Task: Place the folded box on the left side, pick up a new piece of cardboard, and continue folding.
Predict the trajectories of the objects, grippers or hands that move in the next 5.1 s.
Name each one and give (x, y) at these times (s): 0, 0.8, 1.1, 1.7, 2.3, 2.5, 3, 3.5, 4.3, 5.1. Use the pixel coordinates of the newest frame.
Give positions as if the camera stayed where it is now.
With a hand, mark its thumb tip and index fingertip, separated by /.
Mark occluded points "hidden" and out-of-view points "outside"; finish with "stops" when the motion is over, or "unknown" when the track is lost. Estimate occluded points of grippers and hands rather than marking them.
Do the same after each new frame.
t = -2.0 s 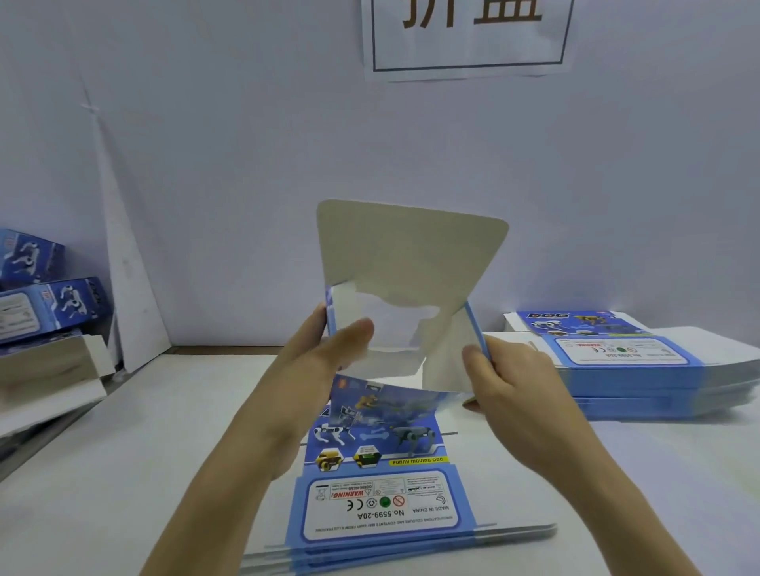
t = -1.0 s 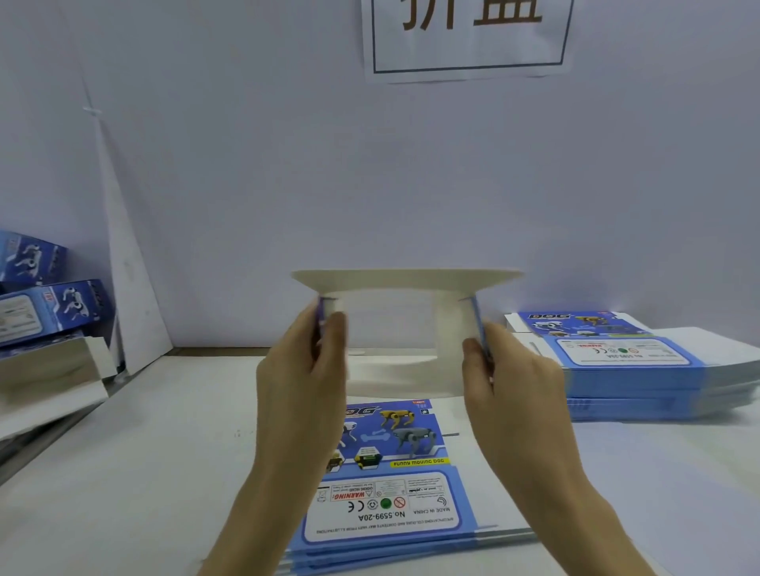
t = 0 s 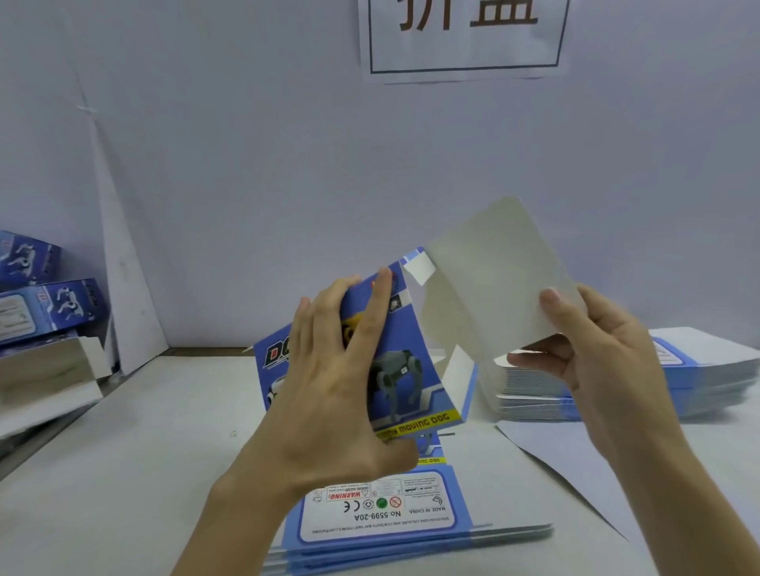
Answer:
blue robot dog toy box: (374, 350) (398, 350) (419, 362) (402, 359) (384, 356) (375, 366) (354, 367) (361, 363) (360, 361) (347, 353)
left hand: (426, 444)/(386, 269) (436, 447)/(389, 260) (463, 458)/(412, 269) unknown
right hand: (541, 293)/(520, 299) (550, 299)/(533, 299) (462, 380)/(456, 380) unknown

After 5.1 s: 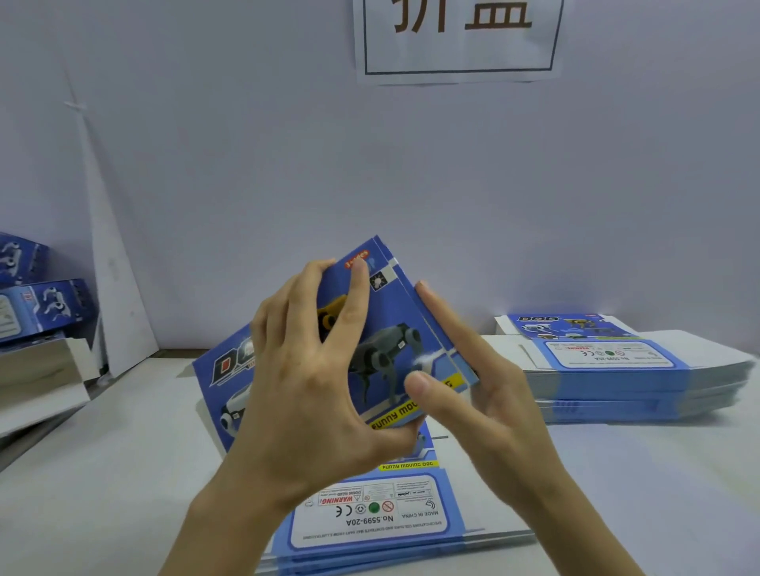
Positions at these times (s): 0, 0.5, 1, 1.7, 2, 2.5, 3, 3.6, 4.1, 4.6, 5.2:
blue robot dog toy box: (338, 356) (338, 361) (350, 365) (356, 321) (406, 430) (410, 438) (411, 437) (407, 439) (408, 441) (387, 442) (394, 436)
left hand: (421, 404)/(355, 266) (419, 417)/(374, 280) (431, 430)/(383, 277) (325, 311)/(264, 276) (392, 432)/(362, 316) (394, 451)/(366, 344) (398, 454)/(369, 345) (351, 392)/(356, 318) (393, 450)/(336, 376) (455, 497)/(304, 379) (459, 476)/(310, 385)
right hand: (406, 381)/(412, 283) (396, 384)/(411, 285) (410, 372)/(411, 293) (420, 405)/(436, 324) (468, 345)/(466, 289) (476, 280)/(479, 258) (476, 373)/(433, 368) (483, 405)/(475, 356) (469, 419)/(471, 358) (413, 346)/(415, 328) (428, 403)/(428, 420)

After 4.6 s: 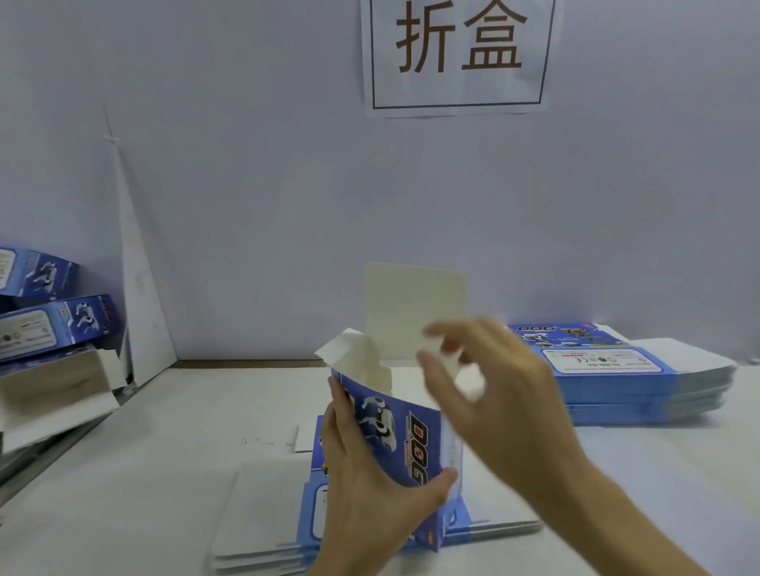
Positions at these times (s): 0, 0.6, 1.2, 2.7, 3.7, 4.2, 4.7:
blue robot dog toy box: (401, 433) (406, 432) (406, 433) (409, 349) (410, 341) (443, 347) (431, 355)
left hand: (460, 484)/(327, 381) (463, 467)/(332, 386) (457, 476)/(346, 387) (384, 374)/(392, 379) (368, 358)/(360, 399) (404, 395)/(378, 332) (412, 415)/(386, 369)
right hand: (423, 349)/(424, 335) (434, 406)/(435, 420) (448, 283)/(449, 302) (444, 392)/(464, 321) (439, 391)/(462, 323) (425, 436)/(425, 372) (452, 432)/(448, 368)

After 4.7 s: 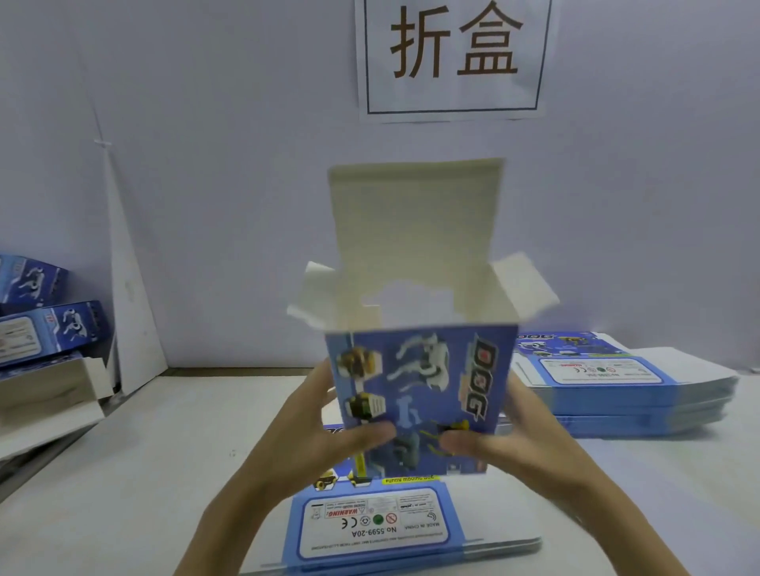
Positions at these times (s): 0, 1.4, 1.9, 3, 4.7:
blue robot dog toy box: (422, 368) (391, 430) (371, 432) (372, 437) (394, 335)
left hand: (402, 431)/(377, 381) (373, 435)/(362, 354) (368, 471)/(347, 389) (315, 404)/(315, 359) (373, 406)/(367, 380)
right hand: (444, 450)/(440, 381) (481, 280)/(465, 257) (454, 371)/(457, 351) (425, 412)/(409, 366) (438, 426)/(438, 353)

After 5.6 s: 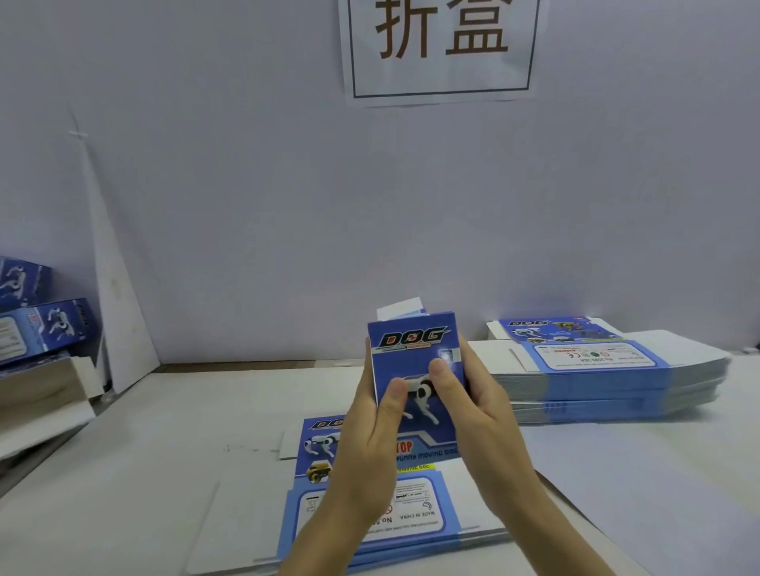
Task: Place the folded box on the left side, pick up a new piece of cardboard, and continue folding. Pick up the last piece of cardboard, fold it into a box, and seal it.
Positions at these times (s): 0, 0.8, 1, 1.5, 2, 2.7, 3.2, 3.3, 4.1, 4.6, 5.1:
blue robot dog toy box: (418, 386) (380, 351) (394, 355) (315, 353) outside hidden hidden hidden hidden hidden hidden
blue printed cardboard box blank: (404, 493) (404, 493) (404, 493) (404, 493) (404, 493) (361, 478) (358, 493) (358, 494) (354, 493) (374, 339) (386, 348)
left hand: (403, 392)/(399, 356) (353, 366)/(367, 353) (368, 372)/(373, 350) (281, 391)/(292, 387) (206, 321)/(211, 309) (357, 449)/(322, 413) (358, 459)/(340, 428) (356, 459)/(340, 426) (359, 456)/(339, 408) (297, 322)/(296, 304) (356, 333)/(317, 277)
right hand: (430, 371)/(425, 335) (441, 401)/(432, 337) (420, 406)/(428, 341) (392, 394)/(379, 400) (366, 447)/(363, 429) (394, 485)/(393, 455) (393, 489)/(376, 452) (387, 493)/(375, 456) (385, 499)/(366, 446) (429, 353)/(446, 311) (407, 375)/(429, 315)

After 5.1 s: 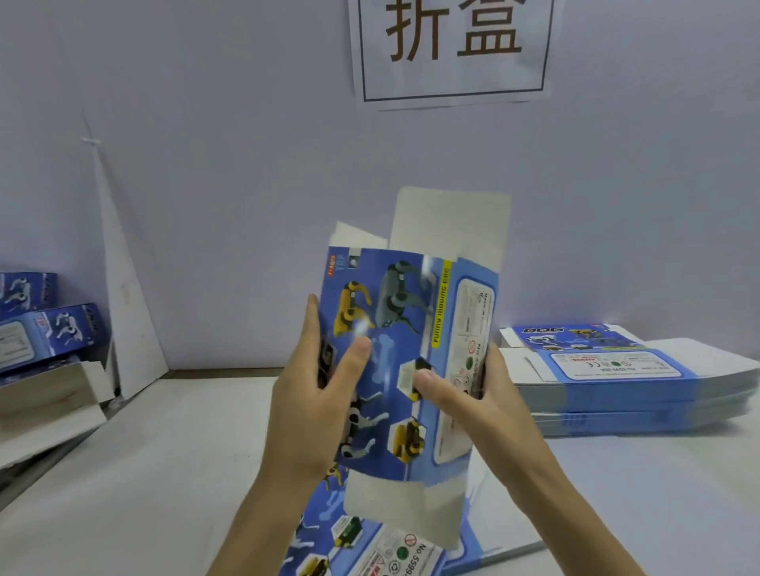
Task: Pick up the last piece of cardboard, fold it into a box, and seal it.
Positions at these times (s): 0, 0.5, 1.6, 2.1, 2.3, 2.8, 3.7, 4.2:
blue printed cardboard box blank: (404, 362) (397, 371) (410, 324) (403, 362) (405, 357) (439, 350) (455, 356) (459, 356)
left hand: (367, 342)/(326, 283) (354, 358)/(334, 336) (417, 432)/(372, 376) (391, 393)/(337, 330) (398, 408)/(345, 329) (415, 438)/(363, 320) (420, 444)/(369, 333) (434, 442)/(410, 335)
right hand: (422, 388)/(443, 323) (454, 368)/(437, 378) (423, 403)/(442, 339) (432, 381)/(436, 371) (455, 371)/(445, 361) (554, 324)/(468, 313) (537, 358)/(471, 334) (518, 328)/(496, 342)

